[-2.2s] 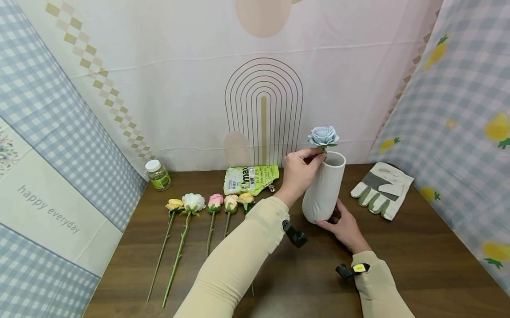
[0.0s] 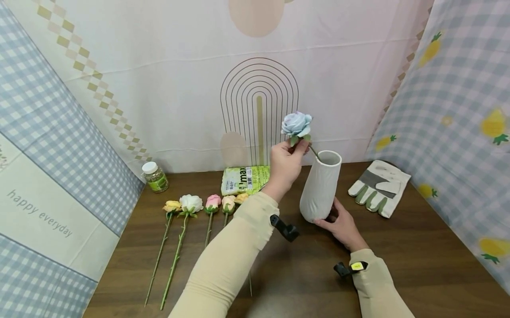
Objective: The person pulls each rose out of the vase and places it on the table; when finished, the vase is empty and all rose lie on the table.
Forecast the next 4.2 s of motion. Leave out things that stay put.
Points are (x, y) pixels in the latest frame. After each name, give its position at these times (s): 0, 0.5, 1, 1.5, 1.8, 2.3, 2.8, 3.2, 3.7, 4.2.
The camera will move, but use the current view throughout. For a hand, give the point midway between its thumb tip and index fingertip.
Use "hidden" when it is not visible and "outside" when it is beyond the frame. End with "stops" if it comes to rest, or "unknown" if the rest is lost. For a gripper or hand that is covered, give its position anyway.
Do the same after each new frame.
light blue rose: (296, 125) (223, 124) (184, 168) (195, 180) (240, 180) (263, 191) (262, 196) stops
left hand: (310, 140) (249, 129) (207, 166) (216, 186) (247, 194) (267, 208) stops

